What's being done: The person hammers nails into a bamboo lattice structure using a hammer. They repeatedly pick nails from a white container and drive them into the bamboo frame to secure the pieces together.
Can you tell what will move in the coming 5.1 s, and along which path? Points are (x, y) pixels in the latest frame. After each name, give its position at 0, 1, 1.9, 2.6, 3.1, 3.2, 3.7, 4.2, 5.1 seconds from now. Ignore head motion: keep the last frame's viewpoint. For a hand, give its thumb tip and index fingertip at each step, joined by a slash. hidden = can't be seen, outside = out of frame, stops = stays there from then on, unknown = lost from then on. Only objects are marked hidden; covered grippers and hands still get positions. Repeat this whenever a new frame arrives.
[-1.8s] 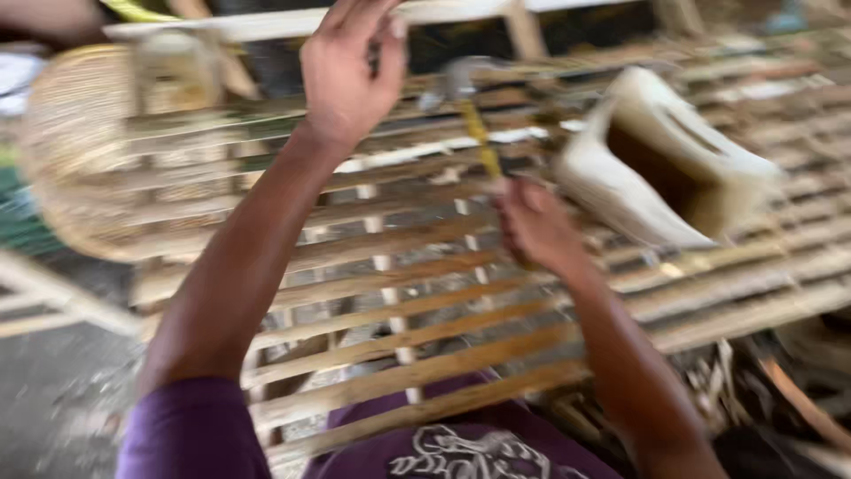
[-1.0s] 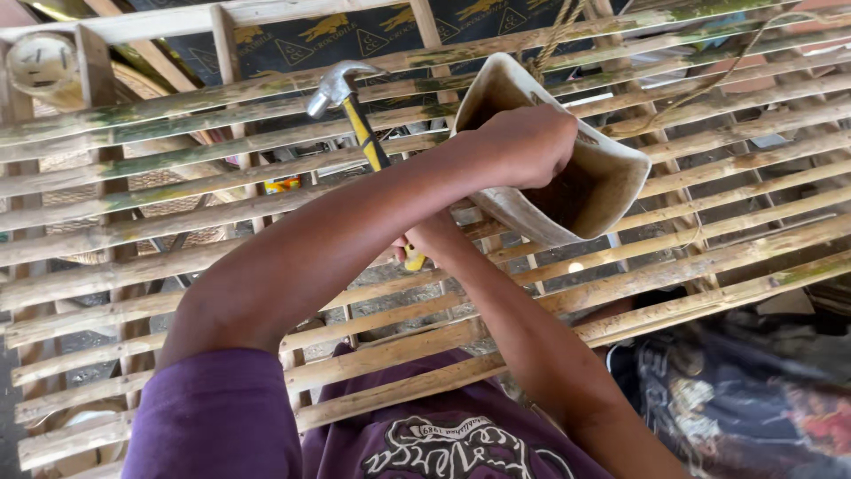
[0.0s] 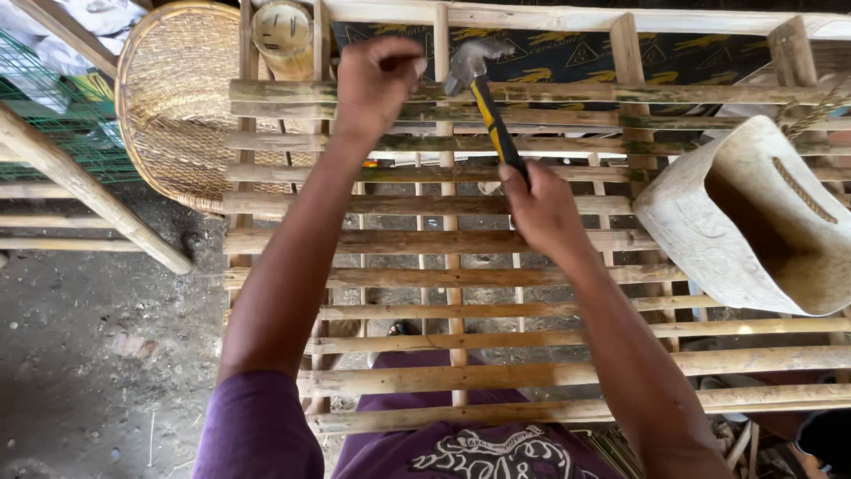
claw hammer with yellow and black handle: (491, 117) (550, 114) (533, 90) (517, 132) (503, 115) (510, 118) (501, 91) (531, 113) (493, 103)
left hand: (421, 62)/(425, 53) (730, 246)/(727, 227) (407, 95)/(412, 79) (444, 87)/(456, 80) (438, 73)/(442, 67) (441, 82)/(444, 80) (444, 84)/(446, 81) (412, 45)/(381, 88) (400, 45)/(379, 83)
right hand: (502, 168)/(509, 193) (531, 166)/(530, 189) (537, 159)/(538, 176) (530, 174)/(522, 198) (525, 166)/(525, 190) (533, 164)/(527, 186) (517, 145)/(528, 165) (545, 162)/(530, 185) (502, 147)/(517, 171)

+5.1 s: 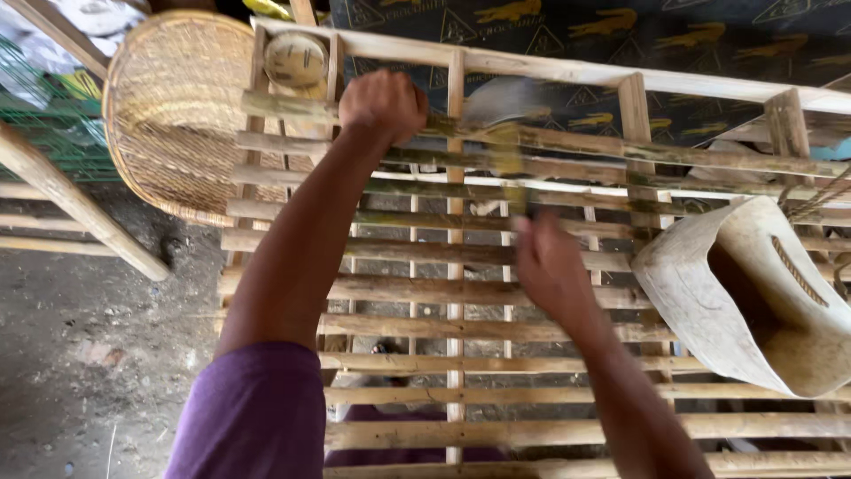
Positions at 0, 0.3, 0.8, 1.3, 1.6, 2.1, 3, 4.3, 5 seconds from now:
claw hammer with yellow and black handle: (509, 160) (638, 144) (597, 233) (581, 190) (601, 206) (592, 232) (455, 294) (454, 291) (428, 284)
left hand: (416, 80)/(389, 115) (410, 80)/(386, 109) (590, 169)/(601, 162) (780, 358)/(767, 353) (765, 346)/(760, 341) (792, 331)/(789, 329) (356, 254)/(359, 252) (307, 253)/(315, 269) (305, 244)/(312, 263)
right hand: (513, 209)/(526, 232) (644, 171)/(568, 188) (601, 285)/(587, 306) (572, 265)/(564, 285) (595, 259)/(579, 281) (599, 288)/(586, 290) (485, 357)/(488, 374) (489, 372)/(494, 375) (452, 338)/(470, 356)

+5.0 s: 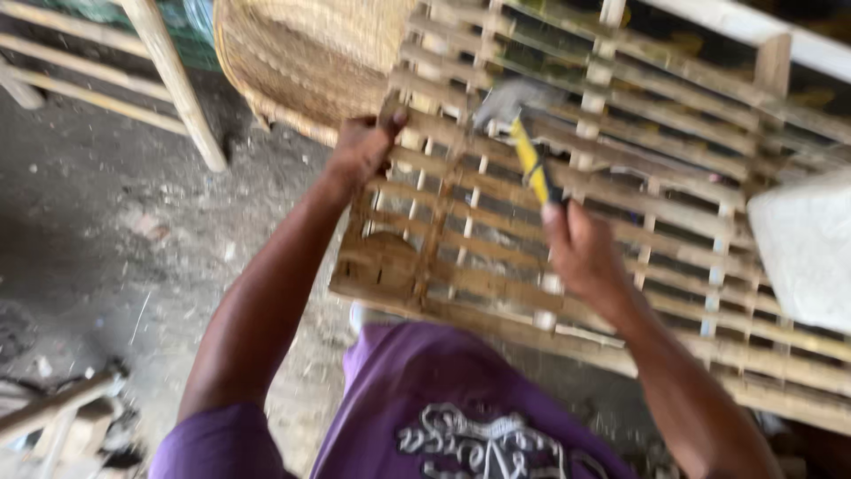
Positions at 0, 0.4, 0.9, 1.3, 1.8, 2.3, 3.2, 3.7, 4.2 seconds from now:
claw hammer with yellow and black handle: (531, 157) (544, 139) (748, 135) (737, 150) (734, 150) (550, 151) (416, 144) (428, 94) (547, 107)
left hand: (403, 109)/(400, 135) (399, 102)/(389, 137) (833, 219)/(828, 224) (808, 263)/(814, 261) outside (389, 90)/(387, 70) (377, 120)/(375, 107) (352, 131)/(350, 88) (350, 110)/(356, 67)
right hand: (545, 211)/(554, 235) (570, 201)/(579, 220) (712, 235)/(704, 231) (681, 226)/(686, 214) (698, 215)/(678, 244) (570, 219)/(564, 242) (447, 204)/(458, 219) (460, 174)/(462, 198) (560, 195)/(552, 218)

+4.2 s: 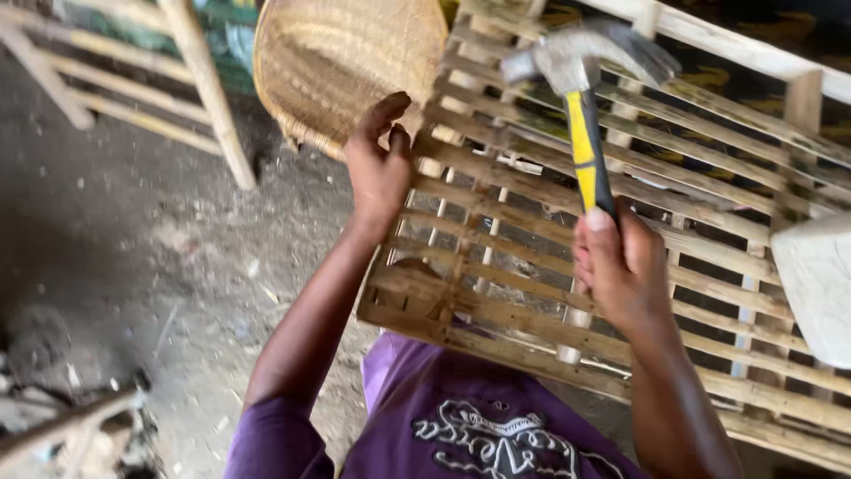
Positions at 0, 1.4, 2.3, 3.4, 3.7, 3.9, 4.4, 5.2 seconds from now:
claw hammer with yellow and black handle: (584, 140) (820, 191) (685, 251) (602, 171) (562, 184) (543, 208) (521, 223) (532, 151)
left hand: (398, 135)/(407, 97) outside (617, 179)/(624, 176) (471, 158)/(471, 153) (439, 137)/(415, 97) (425, 144)/(414, 150) (415, 129)/(404, 150) (411, 125)/(404, 144)
right hand: (594, 220)/(584, 242) (765, 284)/(727, 293) (689, 302)/(677, 330) (591, 239)/(582, 255) (574, 243)/(575, 263) (571, 267)/(583, 277) (560, 259)/(582, 256) (567, 216)/(566, 239)

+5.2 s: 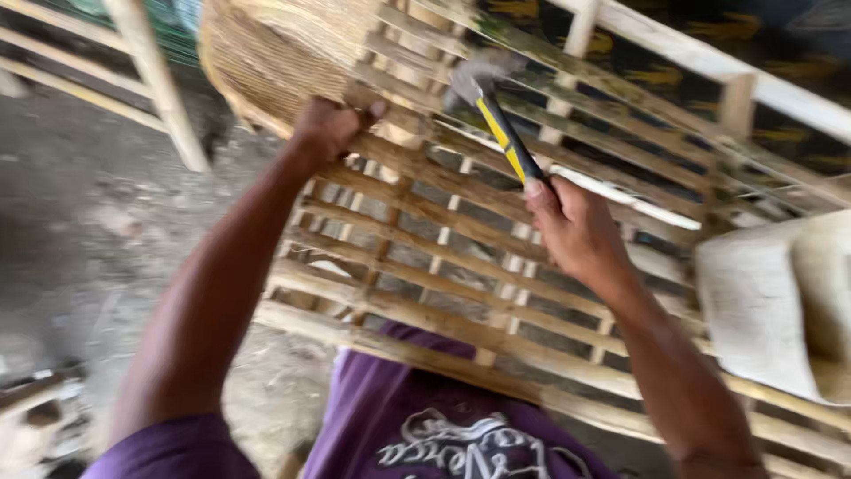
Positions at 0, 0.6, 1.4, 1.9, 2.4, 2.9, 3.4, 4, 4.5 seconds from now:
claw hammer with yellow and black handle: (503, 133) (486, 158) (700, 193) (683, 193) (612, 186) (441, 133) (419, 109) (452, 121) (772, 241)
left hand: (383, 102)/(376, 123) (370, 106)/(375, 123) (797, 329)/(801, 322) (833, 357)/(834, 346) (430, 74)/(444, 70) (363, 111)/(362, 103) (356, 110)/(358, 102) (330, 106)/(340, 83) (728, 157)/(766, 157)
right hand: (534, 202)/(534, 226) (537, 188)/(538, 204) (670, 273)/(660, 301) (658, 276)/(654, 301) (621, 254)/(608, 268) (461, 201)/(464, 218) (443, 176)/(448, 197) (464, 184)/(454, 185) (742, 295)/(708, 311)

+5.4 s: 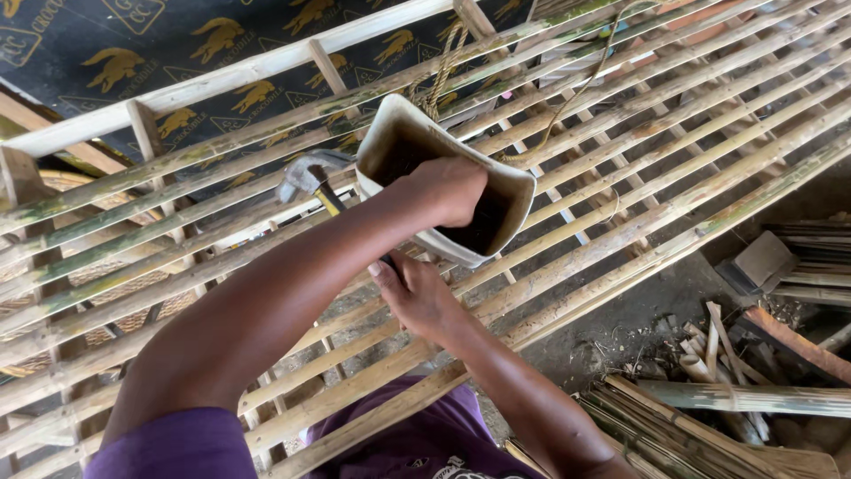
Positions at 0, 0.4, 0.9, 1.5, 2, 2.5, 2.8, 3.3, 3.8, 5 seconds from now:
claw hammer with yellow and black handle: (332, 205) (362, 240) (239, 272) (134, 327) (74, 339) (119, 328) (144, 324) (149, 366) (108, 324) (343, 208)
left hand: (456, 208)/(460, 203) (453, 193)/(462, 189) (72, 274)/(73, 267) (81, 333)/(74, 333) (85, 330)/(81, 332) outside/(3, 350) (32, 366)/(59, 373) outside/(19, 375) (20, 354)/(45, 386) (255, 232)/(251, 221)
right hand: (373, 265)/(377, 274) (379, 266)/(386, 291) (291, 321)/(309, 326) (186, 351)/(220, 354) (126, 369)/(164, 367) (167, 357)/(206, 361) (187, 350)/(224, 344) (172, 346)/(168, 316) (167, 336)/(197, 328) (357, 242)/(359, 243)

